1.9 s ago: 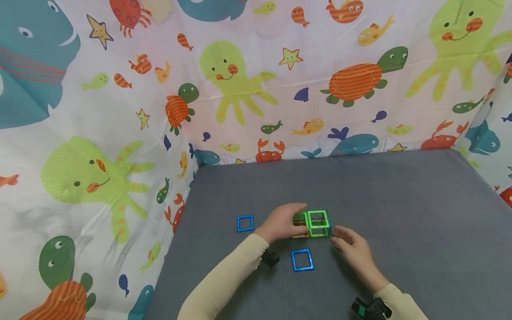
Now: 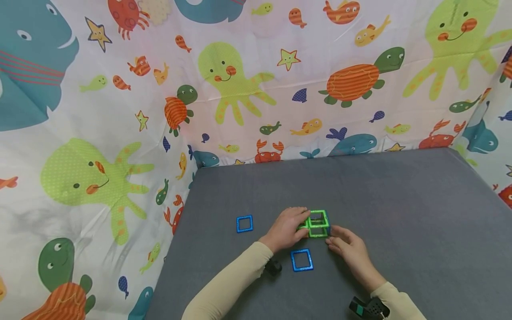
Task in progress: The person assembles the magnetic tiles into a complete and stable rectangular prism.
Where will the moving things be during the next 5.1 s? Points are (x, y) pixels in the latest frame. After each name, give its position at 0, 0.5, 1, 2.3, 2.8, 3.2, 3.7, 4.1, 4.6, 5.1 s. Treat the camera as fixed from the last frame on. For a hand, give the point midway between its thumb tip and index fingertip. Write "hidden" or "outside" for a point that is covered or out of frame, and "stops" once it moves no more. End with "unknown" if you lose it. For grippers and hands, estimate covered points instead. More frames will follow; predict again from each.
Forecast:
left hand: (312, 220) (303, 207) (293, 204) (298, 223) (298, 224) (299, 214) stops
right hand: (332, 231) (334, 234) (331, 229) (324, 208) (328, 220) (325, 244) (309, 262) (298, 268) stops

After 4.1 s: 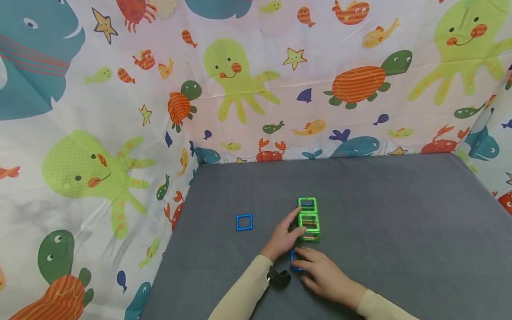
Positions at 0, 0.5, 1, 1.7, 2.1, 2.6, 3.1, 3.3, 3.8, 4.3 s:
blue square magnetic tile: (300, 260) (300, 261) (301, 261) (318, 261) (328, 257) (340, 244) (342, 238) (343, 235) (345, 228) (343, 221)
right hand: (297, 268) (295, 269) (296, 269) (313, 271) (323, 266) (333, 250) (335, 236) (336, 231) (341, 226) (339, 218)

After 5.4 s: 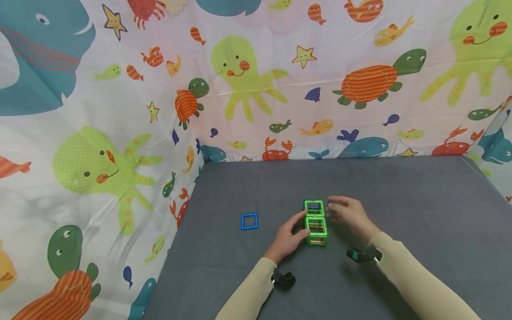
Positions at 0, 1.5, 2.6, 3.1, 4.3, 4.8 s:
blue square magnetic tile: (250, 221) (250, 221) (250, 221) (250, 221) (254, 227) (272, 244)
left hand: (309, 218) (309, 219) (309, 219) (308, 218) (260, 225) (278, 241)
right hand: (329, 201) (325, 202) (334, 215) (340, 248) stops

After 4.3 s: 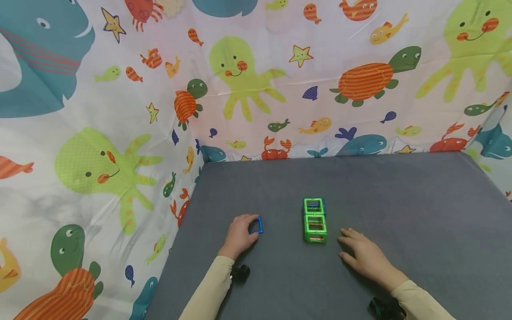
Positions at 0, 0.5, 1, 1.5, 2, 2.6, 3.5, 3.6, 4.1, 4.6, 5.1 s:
blue square magnetic tile: (254, 225) (271, 242) (288, 258) (301, 262) (312, 265) (328, 268) (338, 263) stops
left hand: (260, 223) (278, 239) (292, 249) (299, 255) (309, 259) (323, 262) (333, 259) (334, 259) (335, 258) (334, 257) (331, 255)

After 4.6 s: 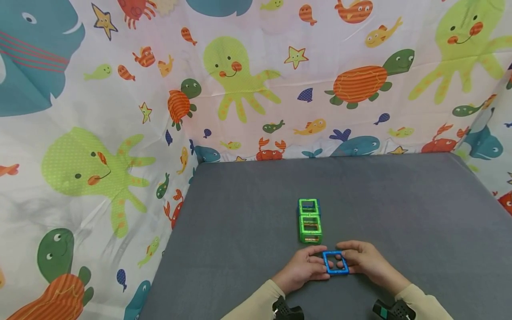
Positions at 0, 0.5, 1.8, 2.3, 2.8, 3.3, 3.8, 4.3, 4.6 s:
blue square magnetic tile: (336, 262) (333, 262) (342, 255) (349, 244) (349, 238) (340, 232) (332, 231) (324, 230) (323, 230)
left hand: (328, 257) (325, 256) (323, 249) (306, 244) (289, 226) (300, 221) stops
right hand: (339, 249) (337, 248) (339, 245) (345, 231) (343, 224) (339, 220) (332, 219) (325, 218) (324, 217)

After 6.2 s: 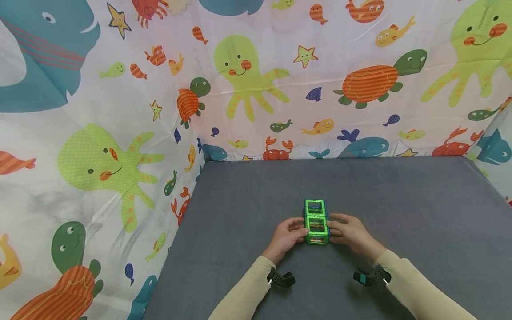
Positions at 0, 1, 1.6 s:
left hand: (308, 224) (304, 232) (291, 225)
right hand: (330, 218) (329, 192) (329, 195)

